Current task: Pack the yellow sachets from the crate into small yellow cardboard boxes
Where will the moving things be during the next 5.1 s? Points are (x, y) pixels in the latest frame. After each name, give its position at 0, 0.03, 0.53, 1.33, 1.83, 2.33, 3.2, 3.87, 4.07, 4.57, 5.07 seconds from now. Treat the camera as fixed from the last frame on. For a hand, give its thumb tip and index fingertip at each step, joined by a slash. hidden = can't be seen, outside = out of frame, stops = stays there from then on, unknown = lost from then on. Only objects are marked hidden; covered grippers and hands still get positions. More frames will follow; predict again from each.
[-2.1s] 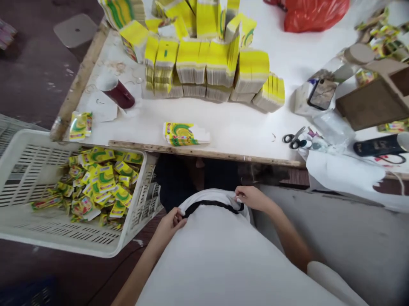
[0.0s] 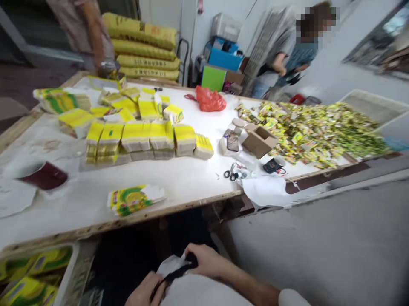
right hand: (187, 276)/(184, 258) (187, 276)/(184, 257) (199, 249)/(196, 237) (184, 235)/(181, 233) (127, 232)/(117, 227) (67, 300)/(64, 288) (67, 289)/(65, 269) (64, 299)/(58, 275) (61, 303)/(55, 277) (62, 303)/(56, 276) (64, 295)/(60, 273)

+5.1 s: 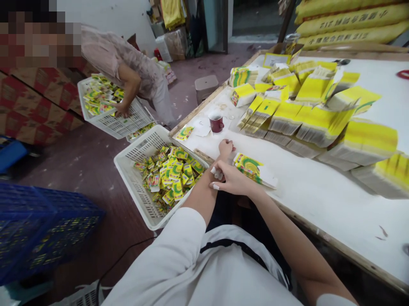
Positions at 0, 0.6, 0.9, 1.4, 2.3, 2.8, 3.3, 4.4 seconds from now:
small yellow and green printed carton: (253, 169) (253, 169) (253, 169) (251, 165) (250, 164) (238, 173) (248, 168) (267, 176)
left hand: (234, 139)/(232, 140) (234, 138)/(232, 140) (233, 138)/(232, 139) (229, 139)/(226, 142) (233, 163)/(234, 163) (229, 162)/(242, 167) (244, 164)/(247, 167) unknown
right hand: (212, 184)/(214, 174) (212, 184)/(214, 174) (212, 184)/(215, 175) (265, 175)/(263, 174) (258, 174)/(264, 170) (241, 190)/(246, 186) (260, 177)/(256, 179) (261, 189)/(257, 184)

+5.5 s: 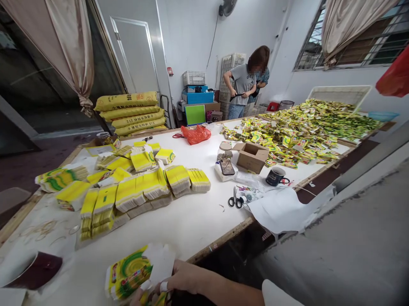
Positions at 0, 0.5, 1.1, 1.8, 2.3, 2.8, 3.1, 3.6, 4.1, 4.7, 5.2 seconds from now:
small yellow and green printed carton: (155, 295) (154, 301) outside outside (152, 305) outside (167, 305) outside outside (153, 303) (152, 305)

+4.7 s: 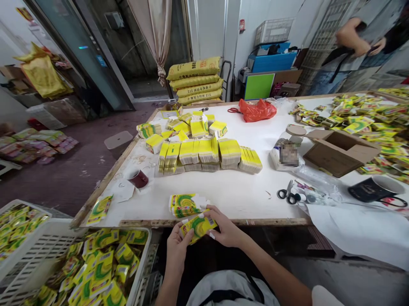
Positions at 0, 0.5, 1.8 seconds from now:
small yellow and green printed carton: (197, 227) (196, 228) (122, 273)
left hand: (194, 229)/(188, 220) (194, 229)/(189, 221) (142, 269)/(131, 266)
right hand: (210, 232)/(202, 218) (206, 232)/(199, 218) (202, 213)/(198, 212)

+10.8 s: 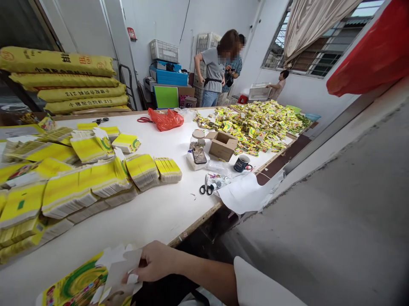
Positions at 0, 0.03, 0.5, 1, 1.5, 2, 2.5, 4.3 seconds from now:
small yellow and green printed carton: (118, 285) (118, 284) (110, 296) outside outside outside outside hidden
right hand: (122, 296)/(125, 278) (122, 294)/(123, 278) (127, 295)/(130, 284) outside (130, 300)/(108, 298) outside outside/(112, 298) (112, 284)/(106, 279)

